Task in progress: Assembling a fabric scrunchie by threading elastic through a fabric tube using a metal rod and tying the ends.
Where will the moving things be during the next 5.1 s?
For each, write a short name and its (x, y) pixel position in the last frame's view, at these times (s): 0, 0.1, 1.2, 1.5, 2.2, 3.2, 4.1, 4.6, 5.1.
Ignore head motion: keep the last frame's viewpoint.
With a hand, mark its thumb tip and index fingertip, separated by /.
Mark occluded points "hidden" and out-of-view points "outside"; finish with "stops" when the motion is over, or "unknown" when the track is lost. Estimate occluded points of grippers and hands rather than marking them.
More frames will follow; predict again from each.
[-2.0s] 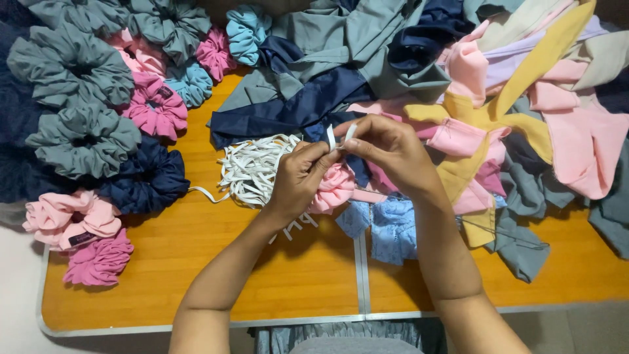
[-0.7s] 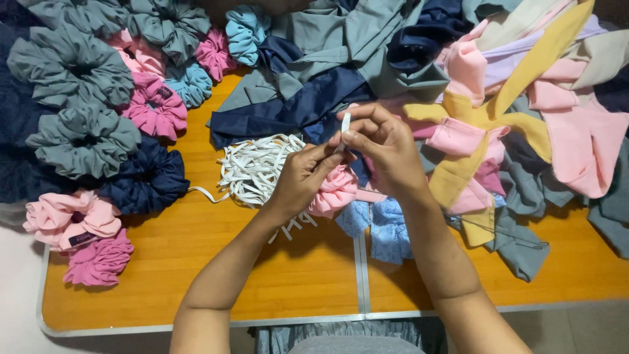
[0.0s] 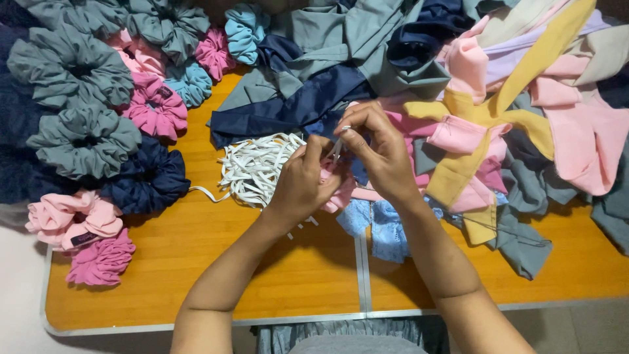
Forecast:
light pink fabric scrunchie: (337, 189) (339, 189) (310, 192) (324, 183) (327, 187) (327, 182) (316, 180) (311, 188) (319, 178)
white elastic strip: (339, 144) (342, 143) (318, 148) (329, 145) (326, 146) (331, 149) (324, 134) (320, 139) (329, 144)
left hand: (339, 168)/(332, 147) (335, 163)/(338, 147) (308, 149)/(314, 137) (325, 149)/(330, 141) (320, 146)/(329, 152) (324, 150)/(328, 144) (323, 144)/(314, 139) (315, 149)/(310, 142) (335, 164)/(328, 145)
right hand: (344, 129)/(339, 130) (345, 132)/(338, 133) (334, 154)/(338, 154) (336, 150)/(337, 151) (331, 157)/(330, 138) (337, 146)/(334, 142) (328, 141)/(324, 145) (320, 158)/(315, 158) (332, 141)/(328, 143)

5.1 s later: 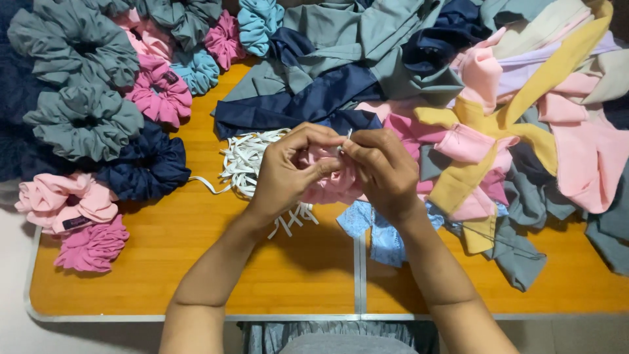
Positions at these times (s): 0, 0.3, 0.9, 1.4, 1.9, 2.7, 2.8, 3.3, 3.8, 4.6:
light pink fabric scrunchie: (330, 177) (329, 175) (338, 192) (330, 194) (330, 182) (337, 180) (338, 180) (340, 183) (332, 201) (340, 213)
white elastic strip: (344, 144) (340, 142) (343, 158) (340, 163) (329, 136) (339, 141) (337, 140) (344, 149) hidden hidden
left hand: (347, 164)/(342, 144) (341, 148)/(343, 141) (341, 158)/(348, 158) (339, 164)/(344, 166) (327, 139)/(332, 135) (342, 148)/(338, 142) (341, 150)/(337, 142) (346, 158)/(335, 152) (348, 178)/(340, 165) (353, 196)/(349, 190)
right hand: (347, 141)/(343, 143) (344, 142)/(340, 144) (350, 149)/(346, 149) (347, 153)/(346, 152) (343, 136)/(334, 132) (343, 148)/(341, 131) (346, 143)/(344, 136) (353, 137)/(347, 130) (346, 183)/(349, 175) (358, 194)/(365, 189)

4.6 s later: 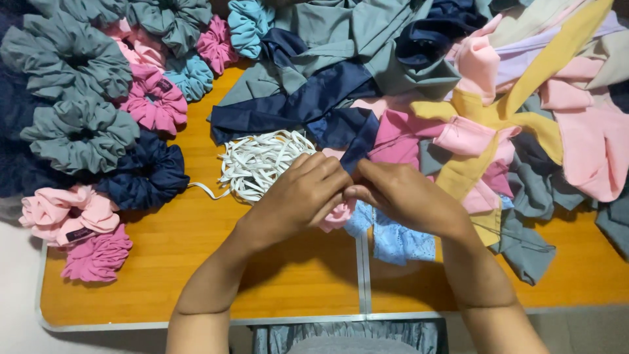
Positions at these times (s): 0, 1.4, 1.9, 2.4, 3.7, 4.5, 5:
light pink fabric scrunchie: (336, 211) (333, 230) (316, 247) (314, 234) (350, 119) (358, 129) (356, 131)
white elastic strip: hidden hidden (366, 223) (367, 210) hidden hidden hidden
left hand: (347, 194)/(344, 188) (350, 208)/(345, 204) (340, 234)/(333, 229) (325, 220)/(331, 214) (336, 113)/(321, 82) (347, 115)/(343, 112) (328, 101)/(336, 94)
right hand: (353, 192)/(360, 186) (356, 210)/(368, 207) (391, 231)/(408, 225) (405, 211)/(415, 208) (389, 98)/(378, 106) (372, 111)/(374, 96) (390, 87)/(380, 90)

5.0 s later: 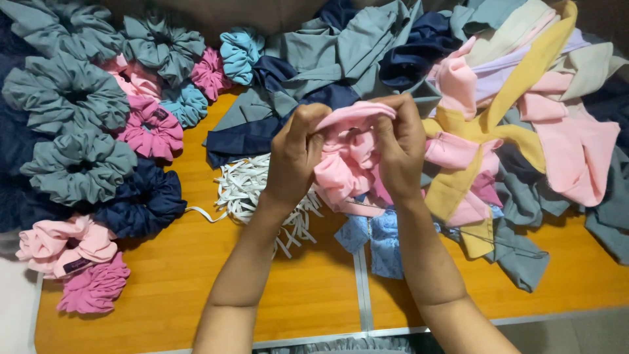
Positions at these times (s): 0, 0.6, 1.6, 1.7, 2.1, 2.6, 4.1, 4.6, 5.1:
light pink fabric scrunchie: (350, 150) (334, 132) (362, 123) (361, 121) (335, 133) (354, 124) (355, 137) (345, 140) (355, 134)
left hand: (321, 123)/(329, 117) (312, 108)/(319, 105) (331, 131)/(327, 121) (323, 126)/(318, 121) (326, 119)/(302, 132) (326, 125)/(328, 120) (341, 131)/(341, 121) (335, 127)/(325, 118) (350, 133)/(345, 121)
right hand: (379, 109)/(371, 111) (362, 126)/(340, 97) (417, 93)/(418, 90) (411, 96)/(414, 91) (326, 147)/(337, 101) (402, 90)/(398, 90) (392, 102)/(391, 98) (333, 145)/(342, 93) (382, 102)/(379, 106)

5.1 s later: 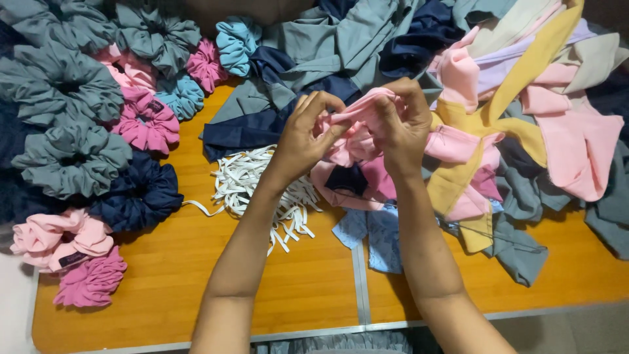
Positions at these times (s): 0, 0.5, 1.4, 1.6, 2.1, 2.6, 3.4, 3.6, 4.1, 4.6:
light pink fabric scrunchie: (354, 127) (349, 119) (347, 135) (346, 124) (335, 125) (348, 118) (369, 107) (370, 103) (330, 117) (343, 123)
left hand: (348, 125)/(343, 113) (322, 118)/(310, 106) (341, 115)/(337, 105) (352, 123)/(329, 92) (324, 121)/(324, 107) (343, 126)/(331, 115) (339, 117)/(329, 96) (335, 115)/(315, 68) (320, 110)/(309, 93) (330, 110)/(325, 99)
right hand: (381, 94)/(379, 98) (383, 87)/(383, 76) (331, 136)/(334, 109) (359, 98)/(367, 98) (350, 105)/(337, 89) (378, 88)/(384, 89) (413, 81)/(413, 81) (418, 80)/(417, 79) (368, 114)/(353, 83) (381, 95)/(382, 81)

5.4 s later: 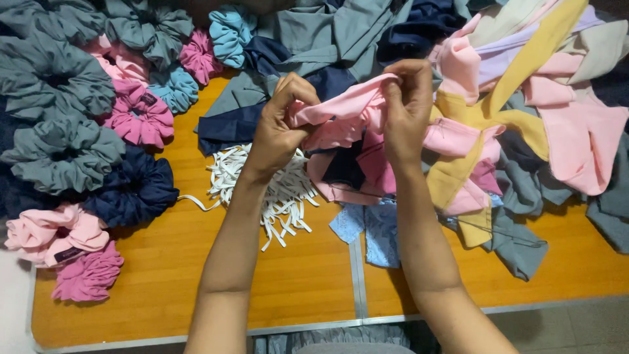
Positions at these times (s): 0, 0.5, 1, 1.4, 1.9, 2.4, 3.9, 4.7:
light pink fabric scrunchie: (344, 114) (329, 115) (335, 114) (330, 129) (345, 118) (342, 119) (341, 119) (318, 118)
left hand: (312, 123)/(315, 114) (334, 124)/(328, 94) (339, 118)/(312, 94) (338, 117)/(328, 96) (315, 96)/(312, 92) (328, 111)/(322, 91) (339, 128)/(310, 99) (323, 112)/(300, 114)
right hand: (390, 81)/(392, 73) (349, 101)/(352, 98) (389, 77)/(387, 76) (348, 108)/(341, 87) (403, 81)/(397, 80) (386, 93)/(385, 73) (391, 86)/(390, 84) (343, 118)/(343, 107)

